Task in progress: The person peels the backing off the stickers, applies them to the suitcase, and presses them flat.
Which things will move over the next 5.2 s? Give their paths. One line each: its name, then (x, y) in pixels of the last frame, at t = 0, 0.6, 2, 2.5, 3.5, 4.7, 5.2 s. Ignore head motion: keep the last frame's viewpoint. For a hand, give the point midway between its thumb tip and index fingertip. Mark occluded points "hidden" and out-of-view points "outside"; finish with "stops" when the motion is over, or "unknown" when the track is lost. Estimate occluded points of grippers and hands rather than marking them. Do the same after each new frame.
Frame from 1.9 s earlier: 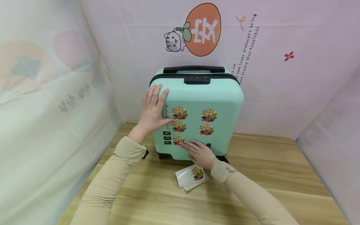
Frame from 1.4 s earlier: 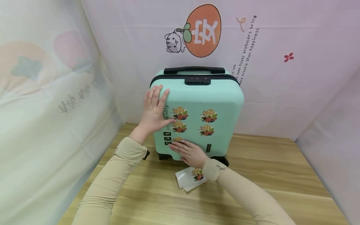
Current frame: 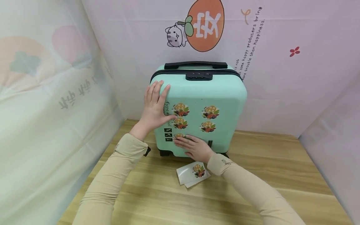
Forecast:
left hand: (177, 103) (177, 103) (184, 141) (190, 170) (188, 173) (188, 168) (192, 160)
right hand: (183, 149) (191, 148) (206, 161) (198, 174) (197, 180) (206, 161) (203, 164)

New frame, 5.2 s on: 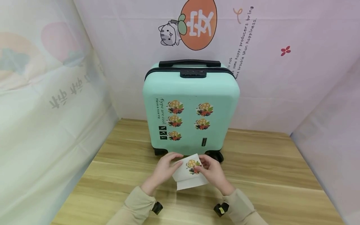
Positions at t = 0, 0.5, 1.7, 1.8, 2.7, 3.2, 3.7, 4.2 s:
colorful floral sticker: (193, 167) (193, 167) (192, 167) (192, 168) (191, 169) (190, 169) (190, 170) (195, 159)
right hand: (198, 163) (198, 162) (194, 163) (194, 163) (195, 165) (195, 168) (199, 169) (203, 157)

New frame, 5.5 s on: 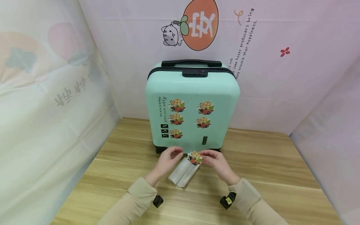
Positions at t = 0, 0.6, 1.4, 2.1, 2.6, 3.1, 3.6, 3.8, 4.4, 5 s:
colorful floral sticker: (195, 158) (193, 159) (193, 147) (195, 138) stops
left hand: (186, 152) (191, 158) (192, 146) (196, 138) (196, 137) (196, 136) (196, 136) (195, 136) (192, 137) (190, 139)
right hand: (203, 155) (203, 152) (200, 144) (202, 137) (202, 136) (202, 135) (202, 135) (202, 136) (205, 136) (209, 137)

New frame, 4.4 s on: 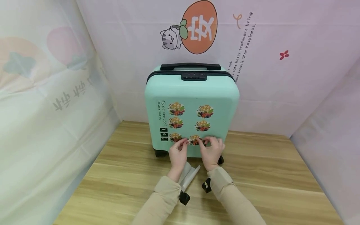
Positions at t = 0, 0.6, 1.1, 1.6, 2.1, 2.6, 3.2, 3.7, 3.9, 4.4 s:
left hand: (191, 140) (190, 142) (185, 143) (170, 114) (175, 98) (175, 98) stops
right hand: (204, 139) (209, 140) (206, 142) (204, 146) (197, 152) (199, 146) (192, 151) (197, 144) (193, 151) (200, 150)

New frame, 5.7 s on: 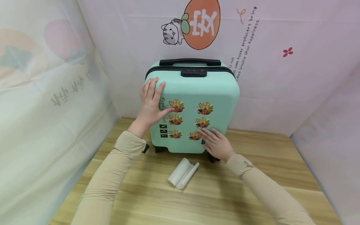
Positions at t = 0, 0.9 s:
right hand: (204, 143) (195, 142)

